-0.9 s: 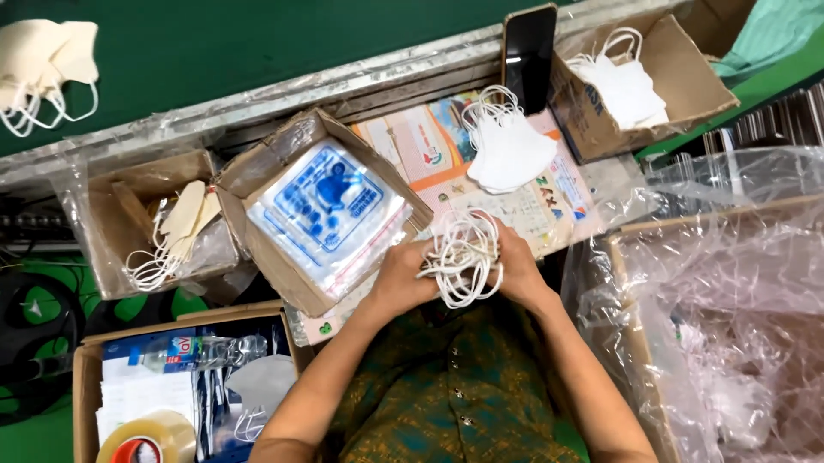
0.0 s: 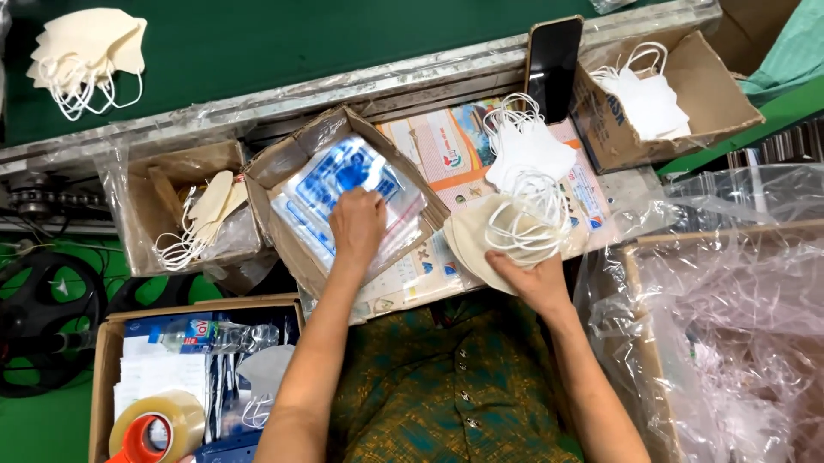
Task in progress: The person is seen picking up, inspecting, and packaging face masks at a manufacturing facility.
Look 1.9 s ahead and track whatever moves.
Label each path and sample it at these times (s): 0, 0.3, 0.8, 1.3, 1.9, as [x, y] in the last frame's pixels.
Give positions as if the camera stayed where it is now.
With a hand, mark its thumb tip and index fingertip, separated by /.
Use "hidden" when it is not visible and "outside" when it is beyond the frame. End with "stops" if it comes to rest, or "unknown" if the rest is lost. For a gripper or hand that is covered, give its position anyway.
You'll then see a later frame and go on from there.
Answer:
stack of cream face masks: [505, 234] [478, 245] [469, 249] [514, 243] [494, 276]
clear plastic packaging bag: [354, 195] [354, 197] [444, 250] [485, 235] [487, 267]
left hand: [379, 202]/[378, 203] [390, 198]/[390, 195] [466, 245]/[456, 194] [488, 268]/[479, 181] [490, 270]/[498, 242]
right hand: [491, 258]/[499, 239] [473, 266]/[483, 236] [478, 237]/[484, 215] [519, 264]/[532, 246] [515, 273]/[514, 250]

